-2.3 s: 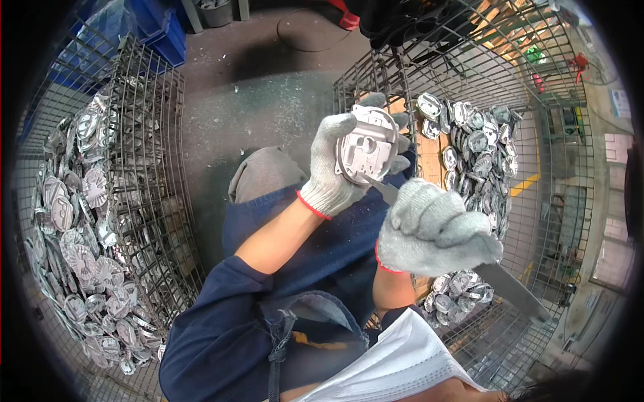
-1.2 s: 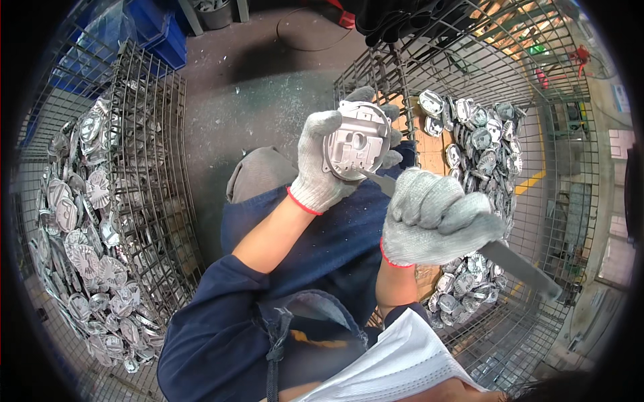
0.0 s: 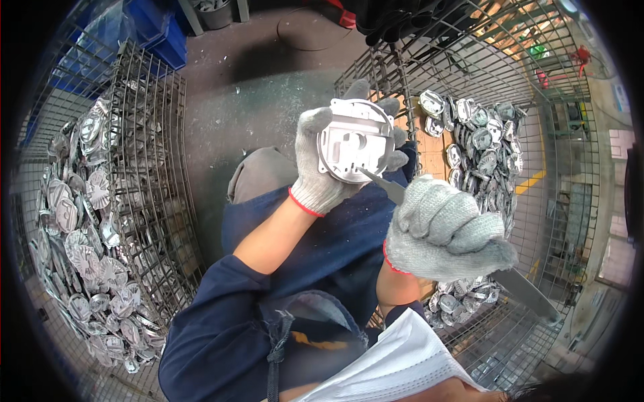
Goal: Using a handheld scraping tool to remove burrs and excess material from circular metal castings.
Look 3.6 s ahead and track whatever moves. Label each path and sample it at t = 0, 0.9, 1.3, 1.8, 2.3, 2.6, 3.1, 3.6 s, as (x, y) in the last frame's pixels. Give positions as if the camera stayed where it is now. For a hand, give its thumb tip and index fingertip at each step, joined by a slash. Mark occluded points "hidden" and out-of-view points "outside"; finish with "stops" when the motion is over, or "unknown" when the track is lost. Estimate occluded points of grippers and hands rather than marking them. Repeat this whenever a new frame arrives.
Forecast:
flat metal scraping file: (508, 278) (523, 258) (510, 252) (519, 297) (501, 277) (491, 244) (495, 224) (523, 304)
left hand: (314, 107)/(365, 86) (303, 104)/(359, 80) (319, 105)/(368, 85) (318, 107)/(368, 87) (298, 104)/(360, 83) (320, 107)/(359, 83) (347, 118)/(371, 103) (306, 106)/(371, 84)
right hand: (518, 255)/(454, 246) (527, 228)/(465, 233) (509, 225)/(444, 228) (529, 272)/(474, 258) (507, 257)/(446, 246) (487, 211)/(431, 215) (501, 190)/(451, 202) (532, 282)/(483, 273)

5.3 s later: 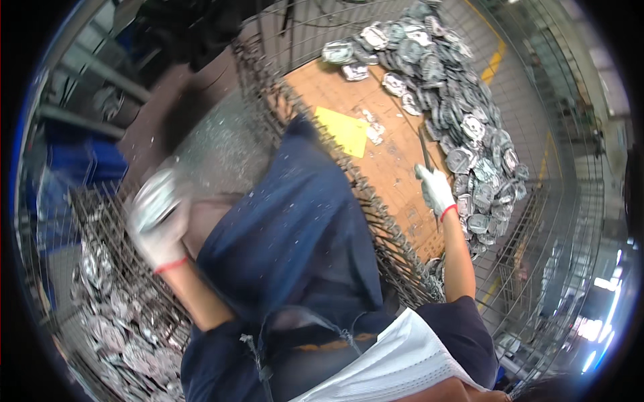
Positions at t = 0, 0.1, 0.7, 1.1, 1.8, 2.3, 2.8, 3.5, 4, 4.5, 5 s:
flat metal scraping file: (428, 161) (442, 173) (438, 150) (436, 134) (435, 7) (477, 185) (414, 238) (431, 249) (346, 220) (443, 280) (388, 290)
round silver metal casting: (156, 200) (106, 266) hidden hidden hidden hidden hidden hidden hidden hidden hidden
round silver metal casting: hidden hidden hidden (426, 144) (215, 159) (224, 165) (253, 160) (246, 162) (252, 157) (232, 162) (246, 154)
left hand: (145, 200)/(150, 179) (98, 265)/(102, 239) (92, 302)/(96, 276) (138, 158)/(155, 131) (171, 166)/(211, 98) (175, 159)/(225, 101) (216, 151)/(263, 105) (196, 149)/(251, 100) (215, 146)/(260, 105) (187, 154)/(233, 107) (203, 153)/(244, 105)
right hand: (419, 168)/(421, 179) (432, 179)/(431, 189) (455, 155)/(464, 156) (434, 139)/(440, 141) (405, 12)/(370, 100) (487, 121)/(327, 164) (410, 166)/(326, 191) (446, 187)/(333, 201) (337, 200)/(289, 199) (453, 209)/(342, 228) (406, 234)/(297, 227)

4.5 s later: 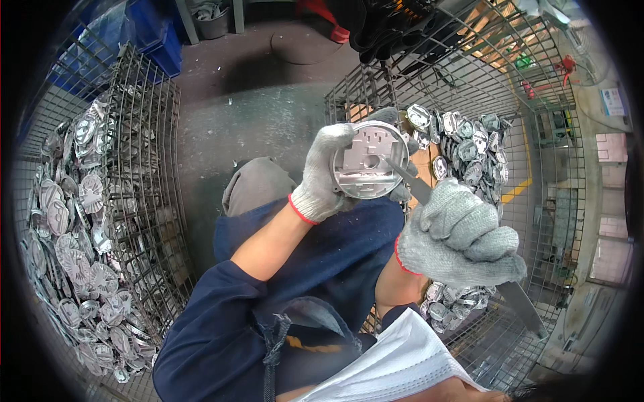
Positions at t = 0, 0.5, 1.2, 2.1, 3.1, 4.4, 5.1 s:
flat metal scraping file: (512, 293) (500, 288) (489, 250) (483, 275) (482, 295) (507, 269) (499, 252)
left hand: (344, 123)/(393, 121) (350, 133)/(383, 121) (366, 137)/(396, 131) (356, 129)/(391, 125) (354, 129)/(390, 123) (356, 131)/(392, 121) (368, 137)/(395, 129)
right hand: (522, 264)/(469, 254) (514, 264)/(451, 242) (501, 213)/(448, 213) (473, 236)/(433, 226) (488, 260)/(434, 235) (519, 241)/(458, 225) (490, 205)/(436, 208)

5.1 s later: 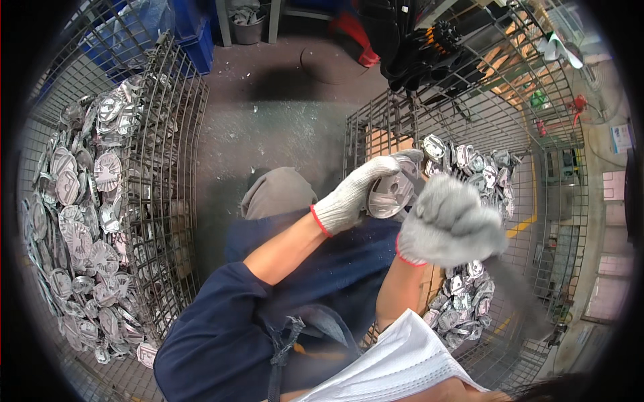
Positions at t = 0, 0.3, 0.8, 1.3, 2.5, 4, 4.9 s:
flat metal scraping file: (501, 271) (538, 240) (523, 290) (498, 282) (516, 307) (504, 303) (496, 235)
round silver metal casting: (392, 188) (397, 196) (390, 182) (391, 185) (389, 183) (382, 177) (315, 142)
left hand: (393, 161)/(416, 156) (400, 173)/(422, 171) (377, 146)/(413, 146) (384, 158)/(411, 155) (376, 145)/(411, 146) (367, 140)/(400, 154) (324, 170)/(327, 135)
right hand: (496, 230)/(449, 229) (529, 217)/(482, 225) (535, 267)/(486, 256) (512, 259)/(459, 243) (517, 285)/(480, 271) (528, 275)/(487, 261) (483, 228)/(468, 237)

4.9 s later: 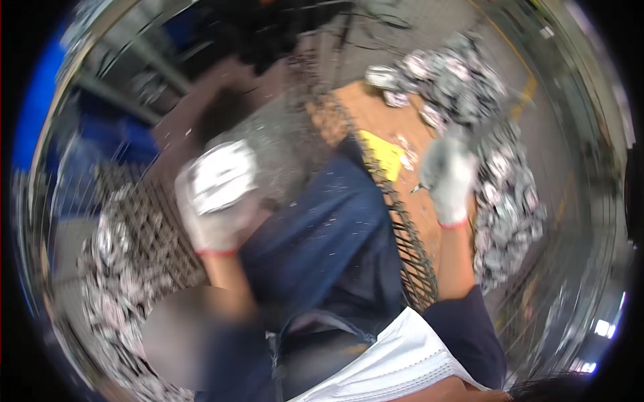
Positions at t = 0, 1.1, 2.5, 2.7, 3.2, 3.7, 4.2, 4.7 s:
flat metal scraping file: (477, 138) hidden (517, 192) (502, 236) (532, 295) (491, 223) (473, 344) (480, 235)
round silver metal casting: hidden (476, 171) (302, 168) (308, 168) (309, 161) (315, 167) (303, 160) (313, 165)
left hand: (243, 195)/(232, 161) (119, 205)/(135, 182) (254, 150)/(307, 113) (264, 150)/(319, 116) (273, 142)/(312, 116) (274, 147)/(319, 117) (272, 143)/(312, 114) (275, 150)/(313, 118)
right hand: (455, 138)/(444, 158) (474, 175)/(468, 179) (510, 143)/(416, 183) (507, 183)/(410, 203) (539, 242)/(456, 232) (493, 191)/(406, 199) (470, 304)/(415, 268) (490, 194)/(398, 208)

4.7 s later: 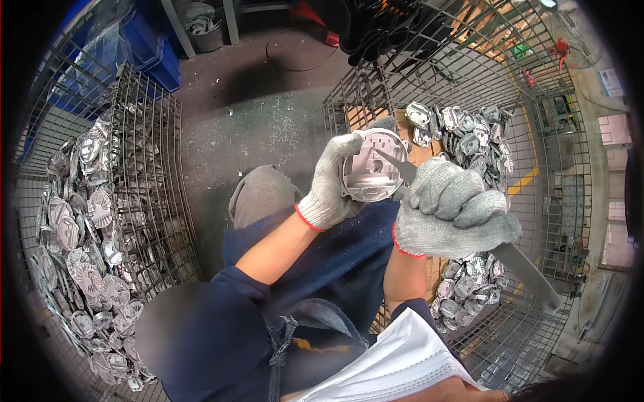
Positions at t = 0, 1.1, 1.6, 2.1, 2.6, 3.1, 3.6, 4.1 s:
flat metal scraping file: (511, 257) (508, 253) (457, 272) (521, 293) (510, 254) (510, 214) (482, 261) (508, 262)
left hand: (354, 137)/(386, 126) (353, 130)/(380, 122) (357, 133)/(382, 125) (352, 126)/(380, 121) (358, 137)/(391, 131) (366, 144)/(393, 138) (367, 142)/(391, 143) (356, 141)/(393, 135)
right hand: (521, 233)/(461, 225) (516, 231)/(459, 217) (428, 215)/(414, 216) (528, 269)/(479, 259) (513, 231)/(465, 224) (484, 179)/(447, 190) (497, 236)/(454, 224) (517, 236)/(462, 234)

